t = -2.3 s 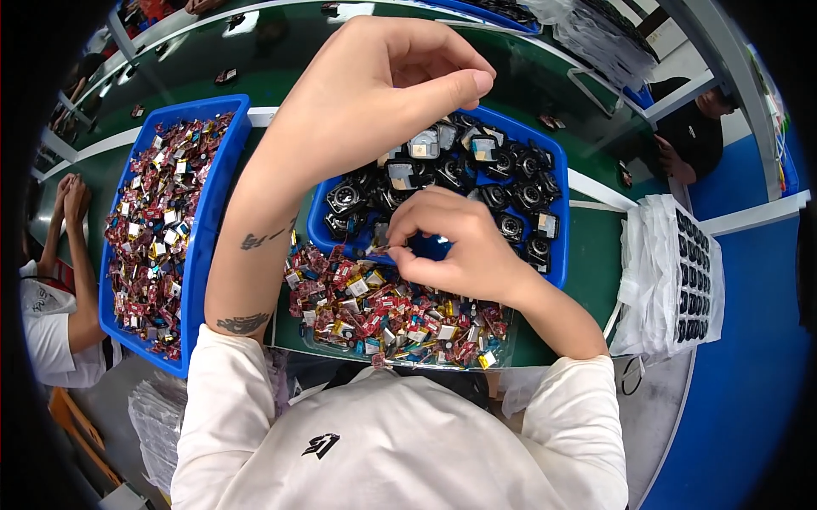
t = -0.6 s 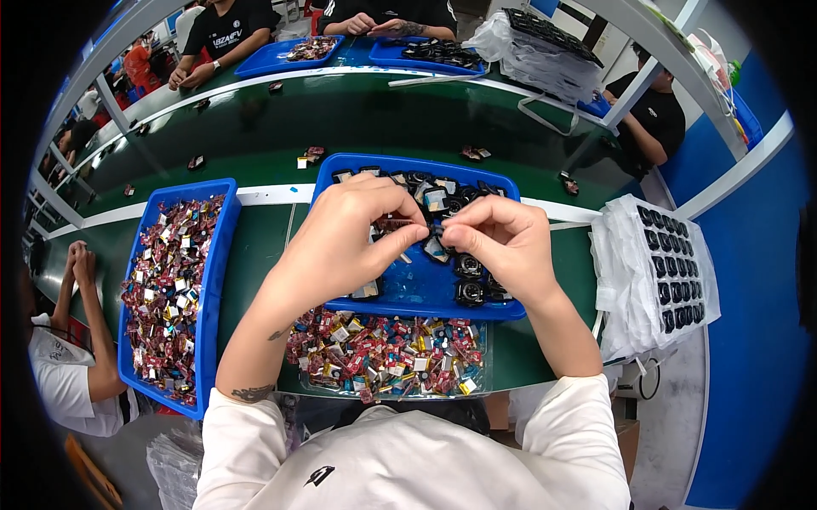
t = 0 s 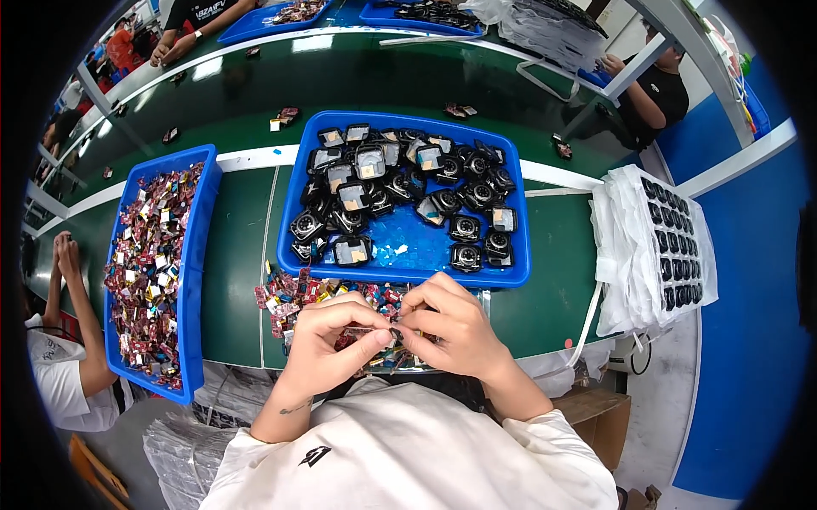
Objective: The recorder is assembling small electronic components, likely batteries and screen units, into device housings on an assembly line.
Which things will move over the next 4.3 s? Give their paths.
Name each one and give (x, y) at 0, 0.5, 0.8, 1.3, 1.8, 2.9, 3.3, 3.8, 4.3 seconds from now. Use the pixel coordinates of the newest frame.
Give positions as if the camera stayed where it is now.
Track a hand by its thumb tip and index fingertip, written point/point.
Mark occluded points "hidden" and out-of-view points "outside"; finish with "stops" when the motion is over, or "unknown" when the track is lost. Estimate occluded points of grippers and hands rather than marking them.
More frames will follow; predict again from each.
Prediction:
red circuit board with battery: (380, 330) (314, 331) (295, 329) (335, 316) (342, 314) (362, 319) (385, 313) (392, 320) (399, 333)
black watch housing: (351, 250) (343, 255) (373, 270) (376, 310) (383, 308) (387, 311) (408, 307) (410, 304) (418, 318)
left hand: (388, 336)/(387, 330) (362, 330)/(358, 326) (355, 328)/(351, 322) (375, 318)/(373, 317) (377, 308)/(373, 308) (387, 320)/(384, 317) (397, 329)/(399, 307) (397, 334)/(397, 318) (403, 349)/(398, 336)
right hand: (404, 330)/(402, 318) (380, 291)/(373, 257) (402, 288)/(403, 278) (399, 335)/(397, 321) (403, 331)/(402, 319) (406, 318)/(401, 298) (426, 307)/(427, 290) (427, 308)/(427, 286) (421, 320)/(428, 304)

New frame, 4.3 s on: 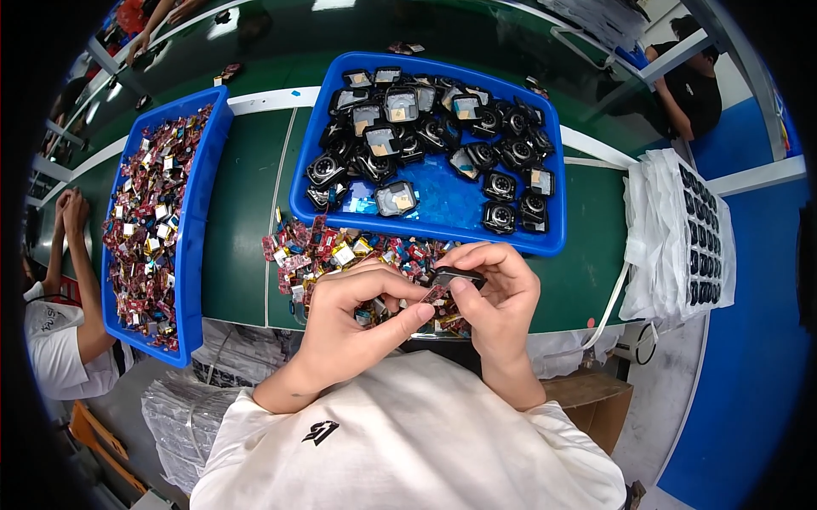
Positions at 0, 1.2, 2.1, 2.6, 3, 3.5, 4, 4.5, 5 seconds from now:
red circuit board with battery: (435, 295) (426, 287) (517, 191) (601, 120) (599, 125) (526, 87) stops
black watch housing: (457, 278) (431, 283) (516, 215) (605, 119) (603, 123) (529, 86) stops
red circuit board with battery: hidden hidden hidden hidden (415, 273) (430, 273) (440, 284) (444, 264) (443, 270)
left hand: (426, 311)/(421, 297) (419, 298)/(410, 278) (411, 297)/(412, 269) (393, 273)/(390, 256) (417, 271)/(417, 261) (421, 282)/(418, 267) (419, 287)/(425, 270) (432, 284)/(427, 265) (422, 283)/(423, 260)
right hand: (448, 281)/(458, 263) (438, 293)/(454, 279) (528, 193)/(528, 181) (610, 120)/(614, 126) (615, 124)/(618, 128) (452, 286)/(434, 265) (449, 296)/(456, 277) (455, 273)/(459, 262) (450, 274)/(454, 263)

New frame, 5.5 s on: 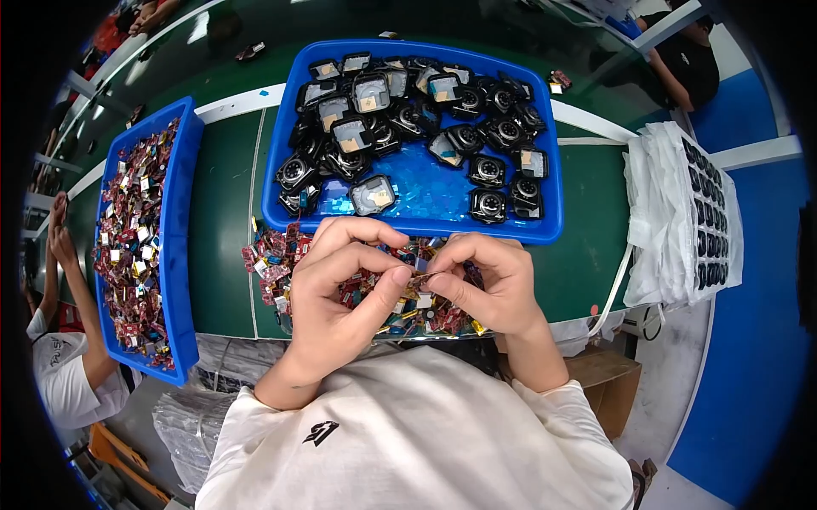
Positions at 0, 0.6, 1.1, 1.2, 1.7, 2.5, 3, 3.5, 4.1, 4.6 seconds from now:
red circuit board with battery: (419, 274) (409, 267) (405, 291) (383, 294) (386, 284) (325, 291) (317, 282) (331, 285) (356, 282) (363, 274)
black watch housing: (373, 195) (373, 195) (373, 195) (373, 195) (373, 195) (375, 193) (414, 294) (454, 320) (441, 321) (419, 290)
left hand: (407, 279)/(403, 264) (400, 284)/(394, 268) (415, 296)/(412, 289) (415, 292)/(412, 287) (398, 287)/(397, 280) (292, 279)/(309, 288) (283, 259)/(300, 276) (307, 263)/(321, 279) (336, 272)/(343, 283) (356, 267)/(355, 274)
right hand: (426, 282)/(433, 271) (440, 269)/(438, 255) (451, 287)/(462, 275) (452, 290)/(466, 277) (430, 264)/(446, 248) (391, 190)/(400, 169) (435, 278)/(435, 259) (455, 293)/(458, 284) (437, 304)/(452, 289) (424, 276)/(442, 265)

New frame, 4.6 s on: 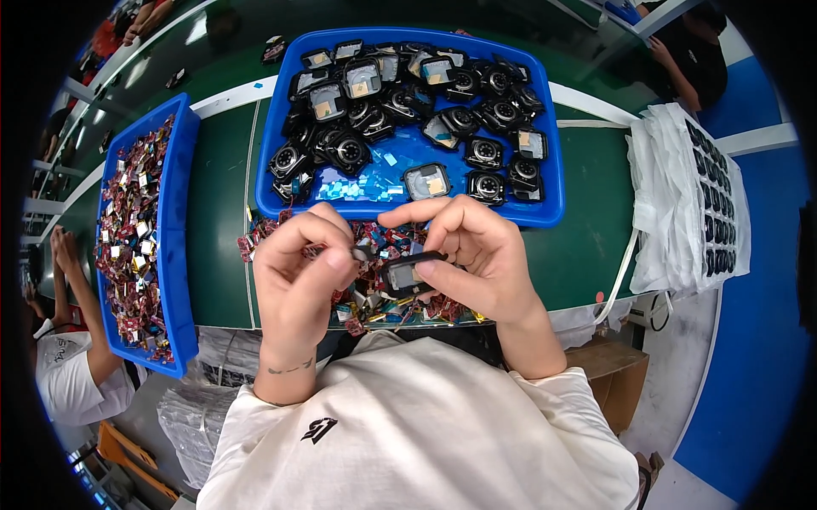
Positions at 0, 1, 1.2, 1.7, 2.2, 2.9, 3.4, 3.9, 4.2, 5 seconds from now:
red circuit board with battery: (355, 259) (374, 252) (387, 247) (406, 248) (416, 252) (537, 108) (571, 63) (561, 64) stops
black watch housing: (412, 274) (410, 241) (414, 236) (434, 231) (435, 243) (534, 136) (576, 63) (564, 61) stops
red circuit board with battery: hidden hidden hidden hidden hidden hidden hidden hidden (395, 271) (390, 287)
left hand: (345, 251)/(344, 258) (391, 244)/(386, 240) (399, 245)/(395, 234) (397, 260)/(392, 249) (406, 265)/(401, 263) (356, 250)/(371, 235) (335, 242)/(352, 214) (380, 285)/(380, 259) (377, 288)/(381, 271) (367, 290)/(344, 257)
right hand: (418, 260)/(436, 248) (412, 251)/(404, 223) (421, 242)/(415, 222) (431, 230)/(436, 214) (426, 247)/(430, 226) (549, 109)/(546, 97) (588, 62)/(591, 69) (591, 72)/(589, 67) (483, 222)/(480, 203) (404, 291)/(407, 275)

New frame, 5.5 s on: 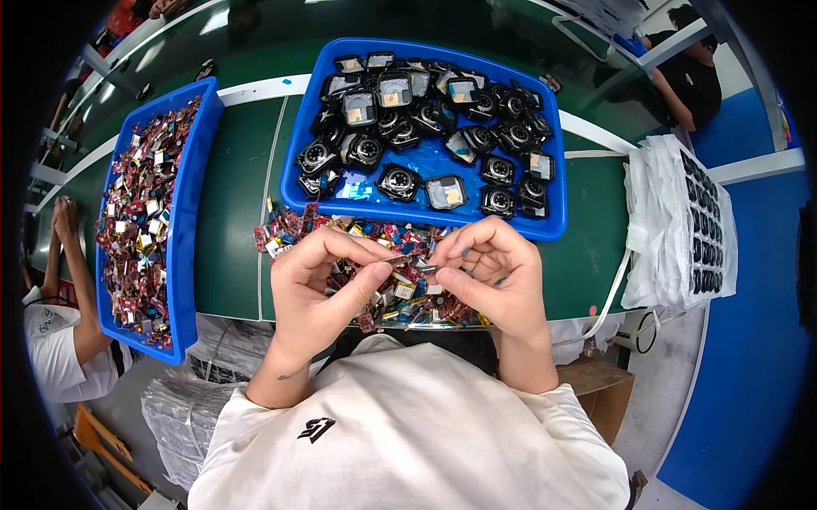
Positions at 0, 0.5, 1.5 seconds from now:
red circuit board with battery: (406, 264) (403, 271) (397, 279)
left hand: (387, 269)/(375, 263) (403, 278)/(406, 254) (405, 283)/(405, 272)
right hand: (438, 274)/(447, 253) (425, 278)/(429, 260) (441, 273)/(454, 235)

